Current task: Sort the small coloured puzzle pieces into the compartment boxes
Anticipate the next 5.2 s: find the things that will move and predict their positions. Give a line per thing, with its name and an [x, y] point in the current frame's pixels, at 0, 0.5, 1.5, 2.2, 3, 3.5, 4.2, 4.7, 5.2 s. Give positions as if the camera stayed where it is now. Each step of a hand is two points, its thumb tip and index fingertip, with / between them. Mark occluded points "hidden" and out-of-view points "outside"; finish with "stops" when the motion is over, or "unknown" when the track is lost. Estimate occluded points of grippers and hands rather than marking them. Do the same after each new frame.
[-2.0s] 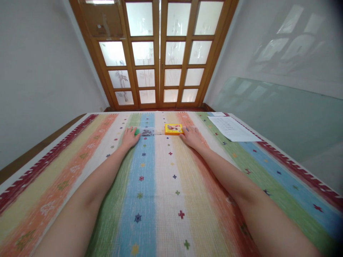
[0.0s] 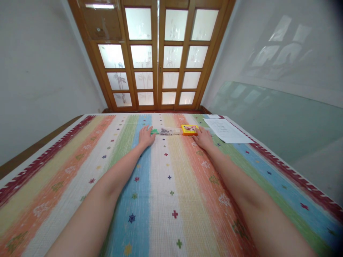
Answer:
left hand: [155, 134]/[153, 128] [153, 149]/[152, 140] [158, 155]/[158, 144] stops
right hand: [194, 136]/[195, 129] [162, 148]/[161, 141] [159, 156]/[160, 143] stops

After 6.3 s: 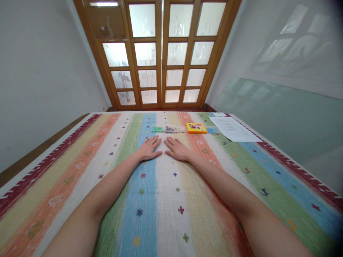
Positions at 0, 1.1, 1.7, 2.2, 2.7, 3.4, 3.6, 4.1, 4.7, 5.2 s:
yellow box with picture lid: [196, 128] [196, 128] [195, 127] [193, 128] [167, 131] stops
clear box for blue pieces: [212, 130] [212, 130] [212, 130] [208, 129] [184, 131] [179, 127] [160, 139] [158, 141] [159, 141] [158, 137]
clear box for yellow pieces: [182, 129] [182, 129] [182, 129] [182, 129] [153, 131] stops
clear box for dark pieces: [171, 129] [171, 129] [171, 129] [171, 129] [142, 132] [138, 132] stops
clear box for green pieces: [158, 129] [158, 129] [158, 129] [155, 129] [130, 132] [126, 132] stops
left hand: [162, 153]/[162, 140] [156, 139]/[154, 130] [158, 139]/[158, 130] [157, 137]/[155, 129] [131, 135]/[130, 132] [148, 141]/[149, 133] [159, 144]/[159, 134] [160, 147]/[161, 136] [158, 147]/[156, 132] [152, 141]/[157, 130]
right hand: [165, 152]/[164, 141] [199, 126]/[198, 126] [191, 131]/[193, 126] [200, 129]/[203, 126] [178, 134]/[178, 130] [177, 132]/[179, 125] [163, 143]/[162, 135] [160, 147]/[160, 141] [164, 140]/[162, 137] [166, 143]/[162, 134]

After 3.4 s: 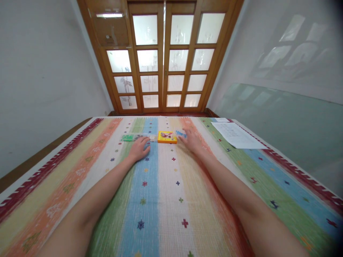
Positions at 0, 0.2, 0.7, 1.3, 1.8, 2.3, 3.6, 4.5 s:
clear box for blue pieces: [182, 133] [162, 145] [160, 147] [161, 147] [161, 143] [163, 143] [184, 137] [188, 137]
left hand: [149, 147]/[151, 139] [161, 150]/[161, 139] [162, 153]/[163, 142] [160, 153]/[158, 138] [153, 147]/[159, 136] [152, 147]/[163, 141] [159, 149]/[159, 141] [159, 150]/[159, 142]
right hand: [179, 137]/[182, 130] [165, 149]/[164, 141] [162, 153]/[162, 147] [166, 146]/[164, 143] [168, 149]/[164, 140] [171, 150]/[163, 141] [180, 139]/[178, 133] [168, 144]/[167, 134]

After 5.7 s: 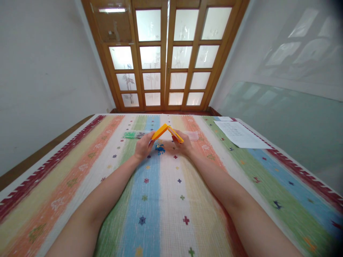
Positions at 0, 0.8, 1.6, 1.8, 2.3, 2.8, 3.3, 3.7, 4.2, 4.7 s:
clear box for yellow pieces: [155, 135] [155, 135] [155, 135] [155, 135] [152, 136] [156, 139] [160, 141] [164, 142] [161, 138] [159, 141]
left hand: [154, 140]/[155, 132] [153, 135]/[153, 126] [152, 145]/[154, 138] [153, 144]/[155, 137] [151, 141]/[152, 134] [159, 142]/[158, 135] [161, 145]/[159, 133] [157, 146]/[165, 137] [158, 143]/[159, 131] [161, 142]/[161, 138]
right hand: [173, 136]/[170, 130] [166, 141]/[161, 130] [175, 139]/[171, 133] [174, 139]/[170, 132] [156, 141]/[155, 134] [160, 145]/[158, 139] [166, 142]/[163, 138] [169, 143]/[166, 138] [167, 142]/[164, 137] [162, 145]/[158, 139]

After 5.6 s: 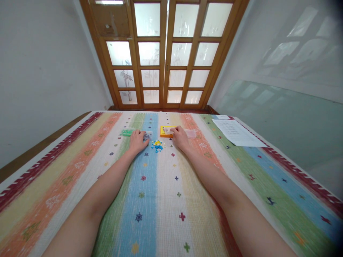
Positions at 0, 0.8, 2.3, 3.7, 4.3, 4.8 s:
clear box for dark pieces: [144, 136] [156, 137] [162, 135] [153, 131] stops
left hand: [148, 140]/[146, 133] [158, 140]/[154, 130] [154, 143]/[160, 131] [153, 132]/[147, 125] [152, 130]/[150, 126] [128, 135]/[128, 128]
right hand: [175, 134]/[171, 130] [161, 141]/[158, 136] [169, 138]/[164, 134] [168, 136]/[165, 131] [166, 137]/[163, 134] [165, 138]/[162, 136]

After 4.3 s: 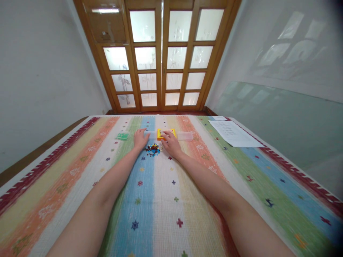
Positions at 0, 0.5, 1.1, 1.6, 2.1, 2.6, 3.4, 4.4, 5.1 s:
clear box for green pieces: [123, 136] [121, 136] [128, 138] [132, 136] [150, 139] [152, 139] [158, 138] [153, 139] [151, 138]
left hand: [148, 134]/[146, 129] [124, 139]/[124, 132] [126, 140]/[127, 134] [132, 138]/[128, 133] [152, 140]/[147, 131] [156, 142]/[151, 133] [150, 145]/[154, 133] [149, 138]/[148, 128] [153, 140]/[149, 130]
right hand: [162, 140]/[160, 137] [162, 141]/[159, 139] [163, 142]/[159, 140] [162, 142]/[159, 141] [160, 142]/[157, 137] [160, 143]/[157, 141] [166, 141]/[164, 139] [160, 143]/[154, 137] [158, 144]/[152, 139]

